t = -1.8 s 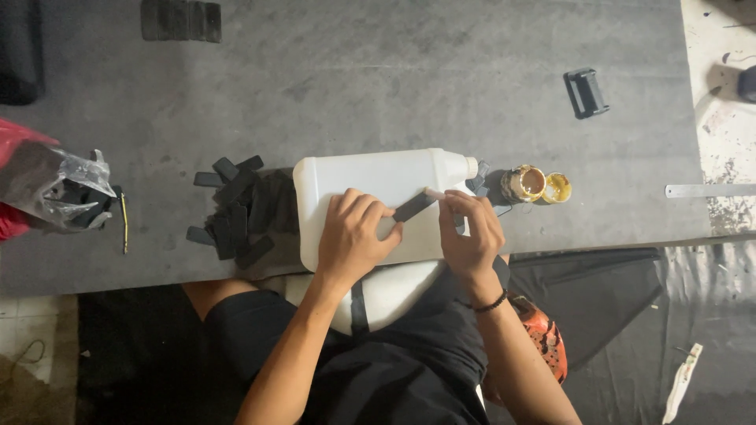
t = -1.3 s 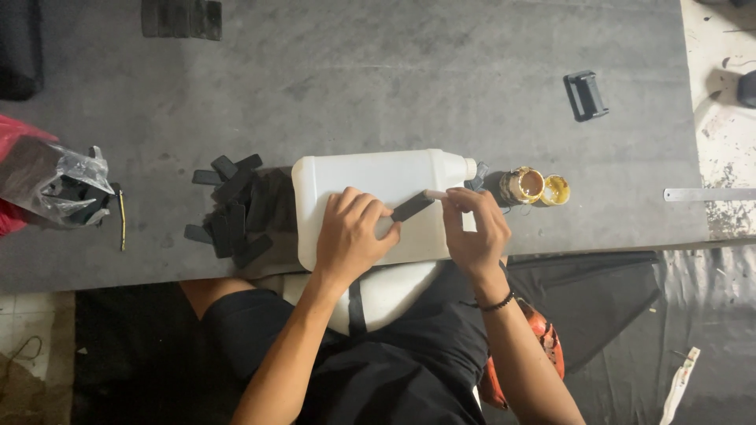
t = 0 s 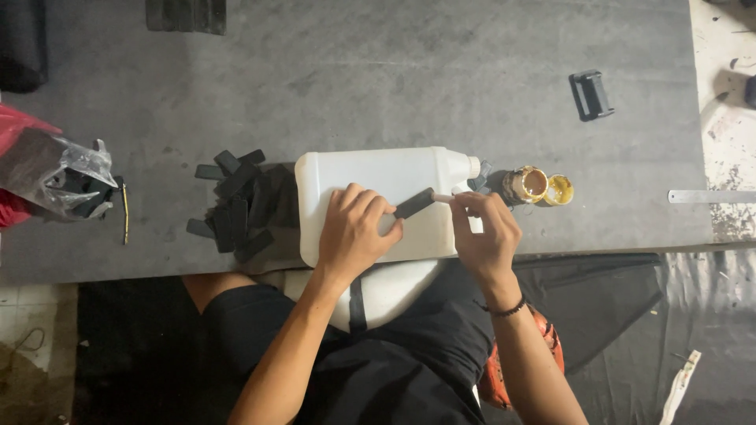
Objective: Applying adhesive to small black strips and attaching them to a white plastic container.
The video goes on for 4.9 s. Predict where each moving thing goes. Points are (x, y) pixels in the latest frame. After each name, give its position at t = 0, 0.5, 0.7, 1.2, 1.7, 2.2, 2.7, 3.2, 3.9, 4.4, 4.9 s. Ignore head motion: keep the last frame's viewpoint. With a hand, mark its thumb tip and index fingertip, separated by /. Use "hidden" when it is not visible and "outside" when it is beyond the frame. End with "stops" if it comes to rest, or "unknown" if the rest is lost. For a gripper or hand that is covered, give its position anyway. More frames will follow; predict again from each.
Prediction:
white glue applicator stick: (448, 199) (434, 209) (433, 208) (417, 206) (435, 196) (444, 207) (424, 216) (431, 220) (426, 224) (435, 216) (436, 208)
left hand: (403, 221)/(389, 214) (405, 221)/(389, 215) (405, 221)/(389, 215) (407, 219)/(388, 216) (405, 220)/(389, 216) (405, 221)/(388, 216) (407, 221)/(388, 216) (383, 215)/(381, 220) (385, 185)/(423, 162) (369, 210)/(387, 195) (385, 225)/(394, 199)
right hand: (459, 198)/(457, 200) (446, 210)/(440, 215) (443, 209)/(437, 214) (423, 206)/(415, 209) (445, 196)/(438, 200) (460, 207)/(455, 211) (436, 216)/(435, 218) (445, 220)/(448, 219) (435, 226)/(438, 225) (445, 218)/(445, 217) (450, 209)/(451, 207)

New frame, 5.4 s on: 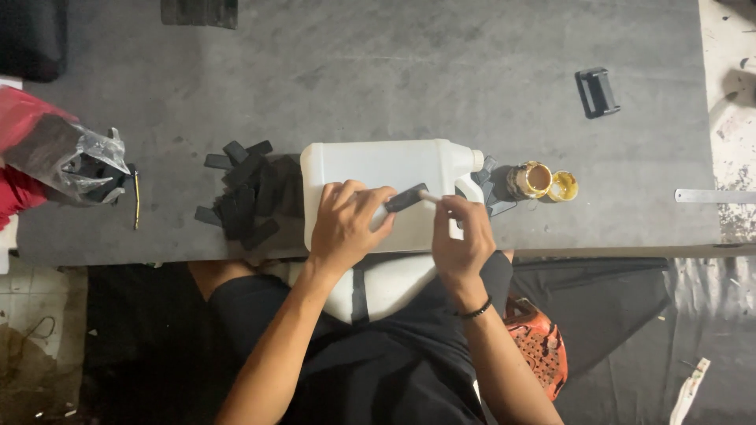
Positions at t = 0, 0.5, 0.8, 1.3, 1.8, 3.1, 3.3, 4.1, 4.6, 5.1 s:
white glue applicator stick: (432, 198) (432, 201) (420, 195) (428, 191) (491, 181) (573, 182) (585, 184) (581, 191) (660, 207) (471, 201)
right hand: (445, 201)/(442, 201) (443, 202)/(437, 202) (428, 197)/(422, 198) (443, 191)/(433, 193) (513, 188)/(514, 188) (577, 182)/(578, 183) (595, 188)/(599, 192) (588, 195)/(591, 196) (682, 218)/(691, 226) (485, 204)/(492, 203)

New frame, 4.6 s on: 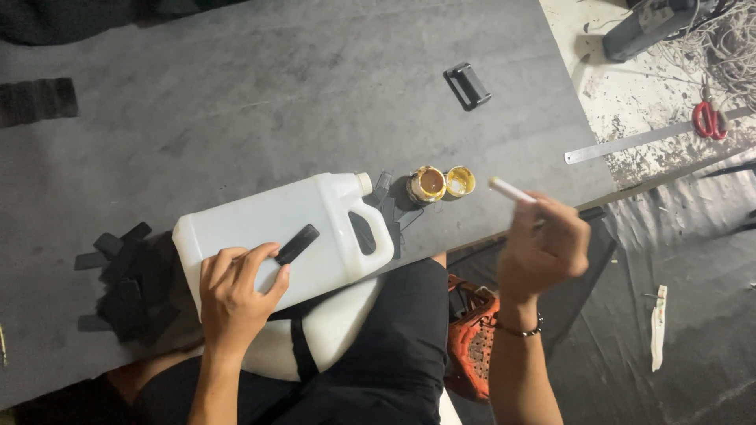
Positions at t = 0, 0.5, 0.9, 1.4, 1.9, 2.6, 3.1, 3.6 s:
white glue applicator stick: (512, 191) (339, 234) (304, 239) (281, 248) (301, 229) (303, 231) (301, 240) (298, 247)
right hand: (534, 196)/(539, 203) (354, 233)/(360, 231) (315, 237)/(306, 241) (295, 247)/(284, 253) (313, 227)/(303, 233) (316, 229)/(307, 234) (317, 240)/(306, 246) (313, 248)/(302, 253)

